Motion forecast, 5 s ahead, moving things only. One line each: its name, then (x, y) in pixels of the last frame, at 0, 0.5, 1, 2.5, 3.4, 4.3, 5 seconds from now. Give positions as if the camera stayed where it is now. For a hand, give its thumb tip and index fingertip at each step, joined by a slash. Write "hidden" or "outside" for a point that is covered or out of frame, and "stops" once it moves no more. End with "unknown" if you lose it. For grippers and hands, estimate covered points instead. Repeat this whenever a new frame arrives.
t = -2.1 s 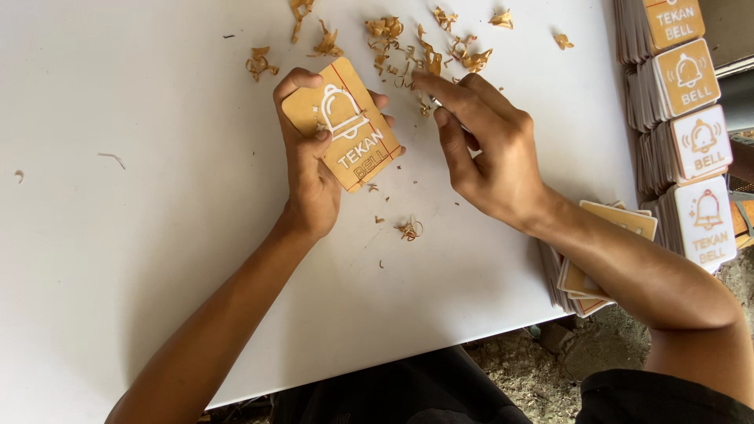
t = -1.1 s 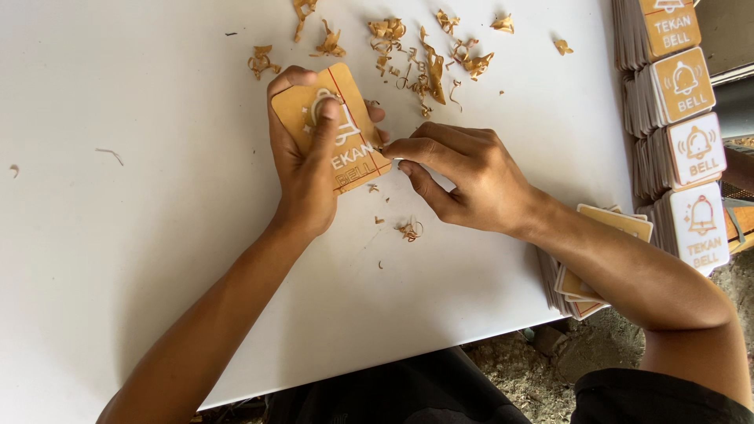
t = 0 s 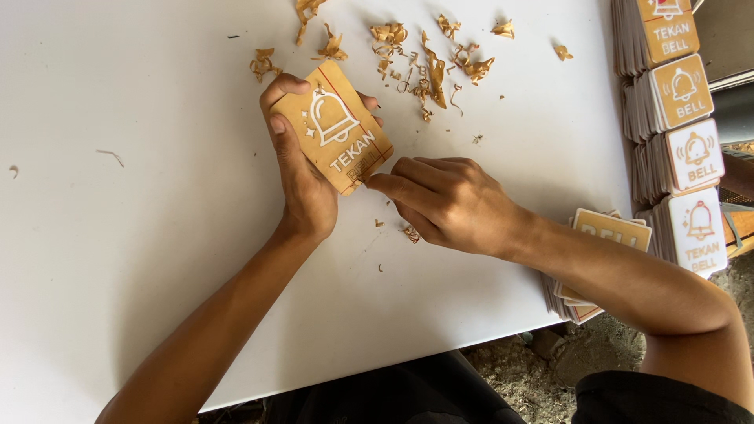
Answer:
left hand: (272, 118)/(309, 96) (273, 116)/(302, 93) (271, 117)/(300, 96) (267, 116)/(310, 90) (267, 114)/(301, 96) (269, 113)/(302, 94) (260, 113)/(295, 87)
right hand: (400, 188)/(367, 181) (403, 183)/(374, 174) (401, 181)/(371, 174) (404, 173)/(376, 170) (408, 175)/(377, 172) (400, 176)/(367, 165) (405, 162)/(387, 149)

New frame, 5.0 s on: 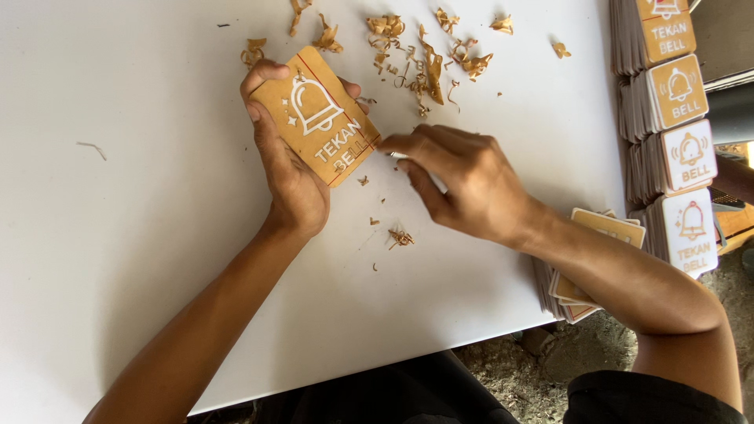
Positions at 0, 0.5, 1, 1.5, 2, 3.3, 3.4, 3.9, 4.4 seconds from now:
small metal peeling tool: (403, 157) hidden hidden hidden hidden hidden hidden hidden (420, 162)
left hand: (252, 106)/(288, 79) (253, 104)/(293, 82) (255, 102)/(294, 87) (255, 102)/(295, 87) (255, 103)/(299, 90) (254, 98)/(295, 85) (255, 98)/(295, 84) (255, 100)/(295, 85) (265, 104)/(306, 79)
right hand: (402, 159)/(383, 146) (407, 163)/(377, 159) (398, 163)/(372, 160) (404, 163)/(374, 158) (407, 166)/(368, 165) (412, 160)/(384, 158) (411, 160)/(383, 158) (406, 161)/(369, 148) (399, 167)/(384, 117)

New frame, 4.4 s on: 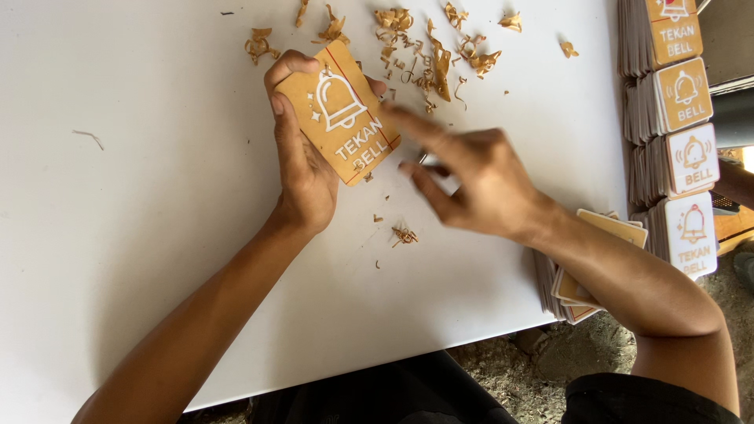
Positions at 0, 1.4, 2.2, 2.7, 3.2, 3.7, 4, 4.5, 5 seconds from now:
tan TEKAN BELL sign with white bell icon: (338, 112) (342, 154) (350, 171) (530, 173) outside (685, 9) (682, 13) (685, 19) (685, 19)
small metal peeling tool: (429, 160) (427, 216) (490, 188) (544, 165) hidden hidden hidden hidden hidden
left hand: (275, 97)/(316, 73) (276, 102)/(336, 78) (270, 129)/(333, 70) (485, 154)/(519, 93) (424, 172)/(446, 136) (422, 158)/(443, 126) (427, 162)/(445, 131) (423, 156)/(442, 126) (428, 156)/(449, 130)
right hand: (406, 165)/(394, 114) (393, 231)/(389, 225) (364, 236)/(378, 85) (456, 200)/(542, 151) outside (630, 30)/(694, 3) (629, 38)/(692, 4) outside outside

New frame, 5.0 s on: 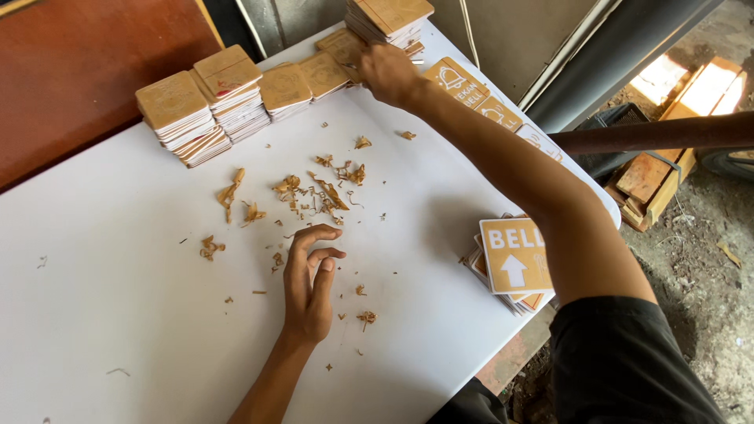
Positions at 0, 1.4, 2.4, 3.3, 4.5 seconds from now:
white sign with red-printed brown backing paper: (344, 51) (321, 223) (323, 233) (328, 231) (329, 233)
left hand: (325, 260)/(334, 236) (277, 247)/(326, 211) (264, 231)/(292, 200) (272, 231)/(296, 197) (272, 231)/(295, 200)
right hand: (349, 47)/(374, 86) (339, 212)/(308, 203) (313, 242)/(299, 243) stops

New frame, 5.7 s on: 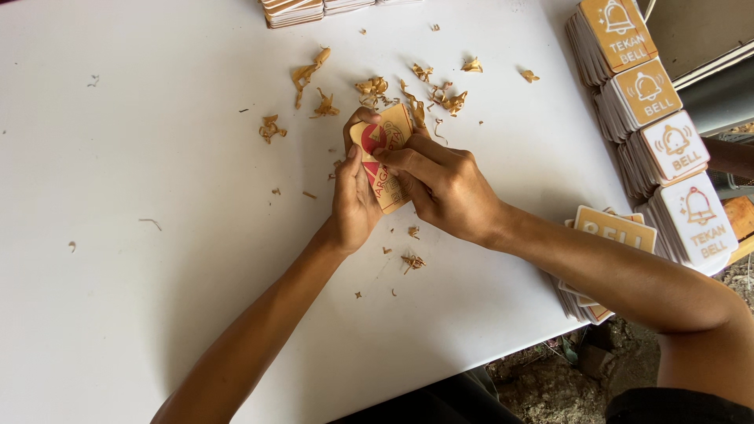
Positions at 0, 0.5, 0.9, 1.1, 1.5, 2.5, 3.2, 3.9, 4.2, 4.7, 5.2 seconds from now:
small metal peeling tool: hidden hidden (390, 160) (397, 151) (405, 132) (414, 124) (419, 137) (414, 156) (414, 153) (402, 173) (411, 173)
white sign with red-printed brown backing paper: (386, 159) (389, 160) (389, 161) (392, 161) (393, 159) (355, 150) (335, 145) (336, 149) (356, 155) (332, 148) (330, 145)
left hand: (351, 136)/(382, 101) (356, 153)/(382, 126) (364, 154)/(385, 120) (385, 176)/(384, 119) (379, 168)/(379, 104) (303, 135)/(344, 103) (276, 140)/(307, 102) (283, 154)/(312, 117) (299, 151)/(328, 123) (276, 145)/(306, 112) (272, 145)/(302, 110)
right hand: (396, 164)/(381, 163) (395, 164)/(381, 160) (392, 160)/(371, 145) (398, 152)/(374, 140) (405, 136)/(384, 115) (418, 131)/(401, 112) (427, 138)/(409, 120) (397, 159)/(378, 132) (404, 149)/(372, 121) (397, 171)/(370, 166) (404, 175)/(375, 125)

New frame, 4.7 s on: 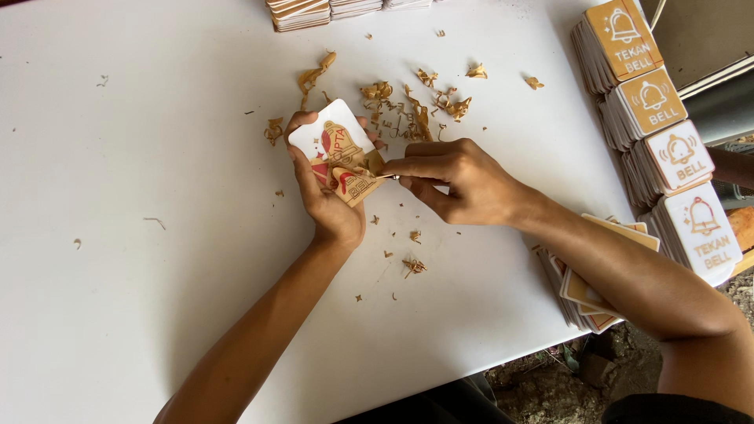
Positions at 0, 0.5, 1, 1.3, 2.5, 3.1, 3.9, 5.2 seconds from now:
small metal peeling tool: (406, 178) (415, 178) (436, 156) (402, 166) (393, 169) (414, 179) (399, 168) (467, 138)
white sign with red-printed brown backing paper: (337, 152) (335, 149) (347, 152) (359, 160) (364, 159) (376, 163) (353, 155) (361, 153)
left hand: (282, 148)/(312, 115) (278, 148)/(308, 114) (276, 151)/(316, 116) (307, 164)/(348, 120) (315, 149)/(358, 123) (337, 158)/(380, 133) (300, 152)/(335, 118) (317, 158)/(356, 115)
right hand: (401, 176)/(374, 171) (408, 180)/(380, 130) (430, 165)/(416, 152) (409, 167)/(395, 165) (407, 166)/(393, 169) (402, 178)/(396, 166) (381, 197)/(376, 155) (439, 144)/(448, 162)

